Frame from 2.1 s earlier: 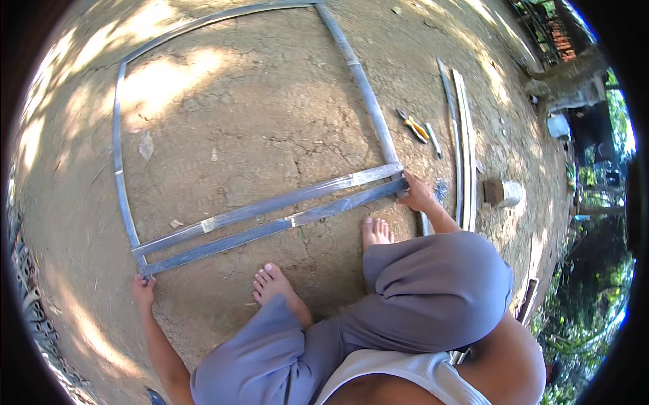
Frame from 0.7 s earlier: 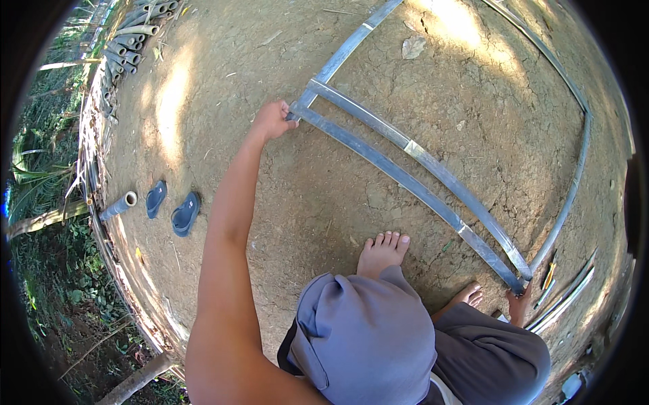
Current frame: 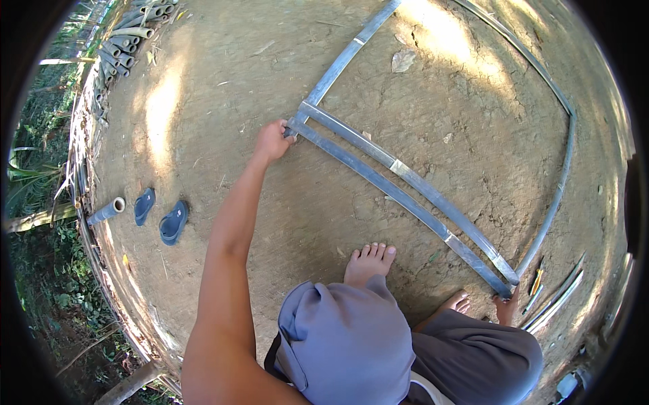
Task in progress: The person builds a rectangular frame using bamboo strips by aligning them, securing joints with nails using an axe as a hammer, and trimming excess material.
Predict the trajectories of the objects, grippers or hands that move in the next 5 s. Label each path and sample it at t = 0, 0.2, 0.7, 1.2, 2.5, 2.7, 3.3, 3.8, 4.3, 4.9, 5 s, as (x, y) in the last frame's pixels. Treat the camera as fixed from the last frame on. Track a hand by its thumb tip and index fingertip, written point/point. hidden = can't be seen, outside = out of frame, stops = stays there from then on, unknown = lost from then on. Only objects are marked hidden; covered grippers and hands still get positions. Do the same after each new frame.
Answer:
rectangular bamboo frame: (401, 169) (401, 166) (402, 186) (404, 186) (408, 175) (405, 188) (404, 197) (410, 187) (396, 180) stops
left hand: (293, 140)/(288, 128) (296, 136)/(289, 123) (276, 130)/(278, 113) (280, 131)/(282, 116) (305, 98)/(301, 99) (304, 101)/(301, 101) (289, 94)/(284, 98) (281, 91)/(273, 92) (261, 112)/(251, 98) (406, 215)/(412, 198) (419, 224)/(425, 207)
right hand: (496, 298)/(519, 282) (496, 298)/(518, 281) (489, 293)/(506, 285) (485, 295)/(499, 294) (496, 292)/(503, 291) (498, 294)/(506, 293) (502, 286)/(506, 284) (491, 322)/(495, 319) (502, 332)/(502, 333) (519, 313)/(520, 311) (520, 301)/(521, 299)

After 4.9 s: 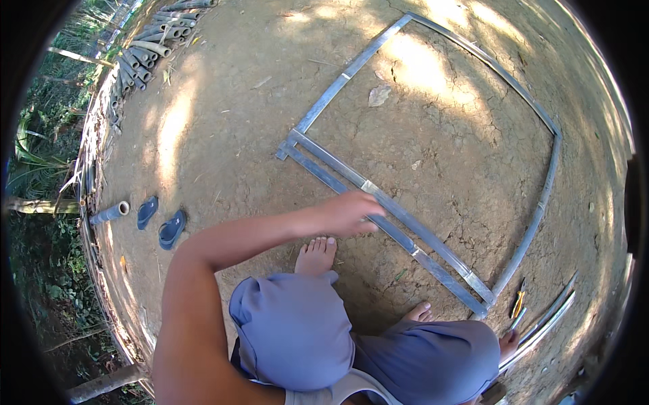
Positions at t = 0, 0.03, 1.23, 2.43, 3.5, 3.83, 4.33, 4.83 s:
rectangular bamboo frame: (390, 205) (390, 205) (432, 219) (410, 208) (416, 197) (412, 197) (378, 167) (409, 197)
small axe with dark handle: hidden hidden hidden (527, 308) (321, 121) (333, 120) (356, 125) (352, 127)
left hand: (385, 225)/(393, 211) (396, 233)/(405, 219) (323, 126)/(324, 126) (314, 131)/(312, 130) (324, 132)/(322, 131) (322, 133)/(320, 129) (319, 133)/(319, 126) (316, 134)/(316, 129)
right hand: (517, 342)/(518, 340) (517, 329)/(518, 326) (476, 328)/(491, 321) (486, 288)/(498, 282) (331, 140)/(339, 126) (343, 143)/(352, 133) (352, 152)/(365, 145) (348, 153)/(361, 146)

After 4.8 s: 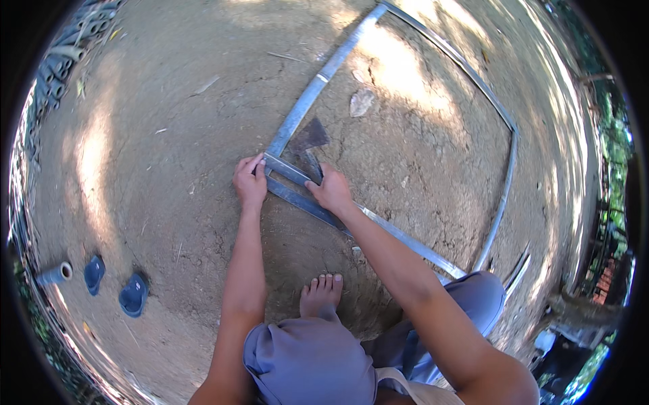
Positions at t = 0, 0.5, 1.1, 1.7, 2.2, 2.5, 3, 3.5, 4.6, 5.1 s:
rectangular bamboo frame: (370, 216) (371, 221) (374, 224) (350, 208) (367, 219) stops
small axe with dark handle: (311, 154) (316, 139) (338, 169) (357, 176) (365, 152) (315, 138) (299, 148) (296, 143) (298, 138) (326, 133)
left hand: (260, 162)/(259, 154) (250, 159)/(248, 152) (246, 157)/(242, 152) (261, 160)/(258, 154) (308, 187)/(299, 172) (332, 202)/(313, 180) (332, 203)/(316, 181) (327, 204)/(313, 182) stops
right hand: (307, 184)/(318, 172) (319, 175)/(330, 166) (345, 204)/(352, 197) (354, 199)/(363, 189) (358, 180)/(365, 165) (324, 163)/(326, 142) (308, 164)/(307, 147) (303, 163)/(301, 147) (300, 160)/(299, 144) (326, 153)/(332, 142)

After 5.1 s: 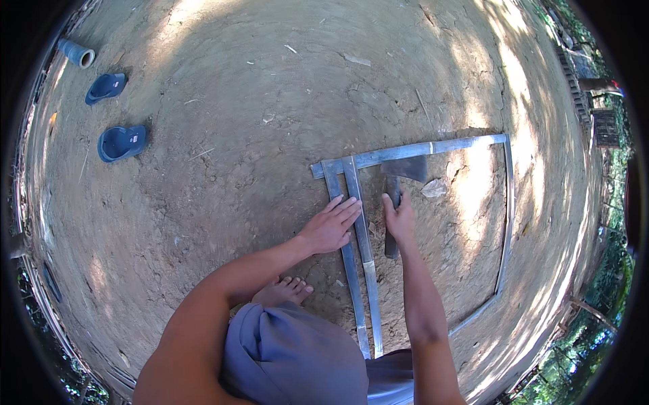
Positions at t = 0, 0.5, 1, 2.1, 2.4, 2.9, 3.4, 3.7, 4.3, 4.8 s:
rectangular bamboo frame: (369, 271) (364, 268) (357, 258) (352, 274) (346, 272) (346, 264) (351, 255) (359, 256) (336, 253) (334, 251)
small axe with dark handle: (396, 184) (420, 218) stops
left hand: (347, 234)/(357, 209) (336, 197)/(331, 192) (312, 150)/(327, 169) (339, 135)/(321, 143) (339, 144)/(320, 152) (340, 144)/(319, 155) (353, 130)/(331, 145) (352, 126)/(340, 139) (323, 126)/(311, 139) (317, 114)/(302, 107)
right hand: (385, 199)/(393, 195) (368, 251)/(377, 242) (368, 278)/(376, 263) (380, 374)/(371, 368) (378, 376)/(373, 371) (380, 376)/(369, 373) (380, 375)/(372, 370) (388, 375)/(380, 370) (375, 369)/(367, 366) (368, 369)/(364, 367)

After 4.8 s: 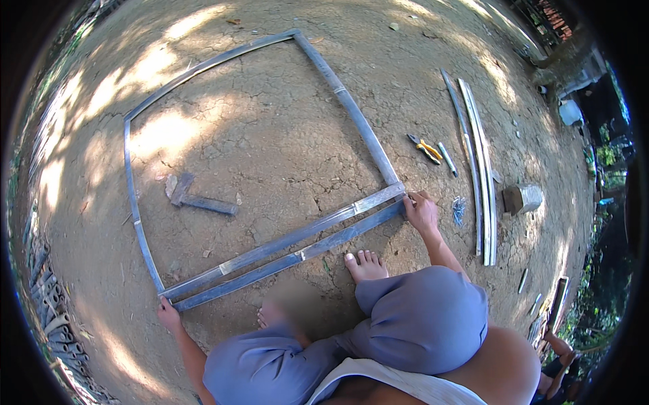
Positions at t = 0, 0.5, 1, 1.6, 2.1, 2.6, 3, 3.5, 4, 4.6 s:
small axe with dark handle: (198, 200) (198, 200) (198, 200) (198, 200) (198, 200) (198, 200) (182, 221) (223, 365) (215, 358) (215, 358)
loose bamboo strip: (471, 157) (473, 153) (467, 126) (259, 173) (193, 241) (281, 129) (248, 137) (238, 222) (253, 212) (237, 205)
left hand: (162, 296)/(165, 303) (153, 282)/(151, 282) (157, 242)/(151, 238) (118, 203)/(123, 196) (118, 247)/(122, 237) (216, 192)/(205, 205) (195, 227)/(197, 231) (243, 367)/(239, 371) (164, 289)/(160, 292) (143, 284)/(142, 283)
right hand: (405, 197)/(408, 196) (469, 220)/(476, 214) (471, 214)/(478, 212) (419, 193)/(427, 182) (418, 175)/(416, 172) (446, 154)/(450, 148) (412, 144)/(419, 143) (350, 164)/(362, 160) (371, 137)/(376, 127) (390, 134)/(386, 137)

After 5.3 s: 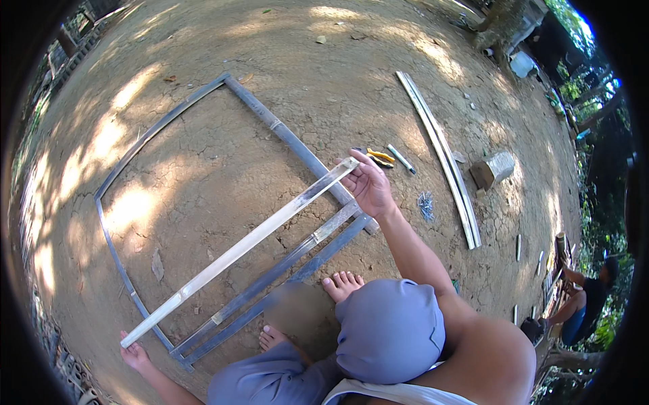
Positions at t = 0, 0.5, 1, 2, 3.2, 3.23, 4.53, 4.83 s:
loose bamboo strip: (238, 250) (250, 248) (272, 235) (235, 241) (238, 247) (236, 245) (221, 232) (249, 240)
loose bamboo strip: (443, 157) (443, 157) (443, 157) (444, 157) (437, 159) (435, 158) (249, 219) (278, 241)
loose bamboo strip: (450, 155) (450, 155) (450, 155) (454, 155) (467, 162) stops
left hand: (123, 342)/(125, 333) (105, 310)/(111, 300) (74, 283)/(83, 276) (58, 239)/(77, 240) (80, 227)/(97, 228) (82, 226)/(99, 227) (78, 227)/(107, 219) (104, 210)/(119, 218)
right hand: (363, 165)/(351, 152) (380, 189)/(370, 176) (407, 196)/(398, 181) (457, 215)/(464, 208) (444, 218)/(450, 214) (444, 217)/(450, 216) (317, 231)/(315, 217) (336, 244)/(332, 237)

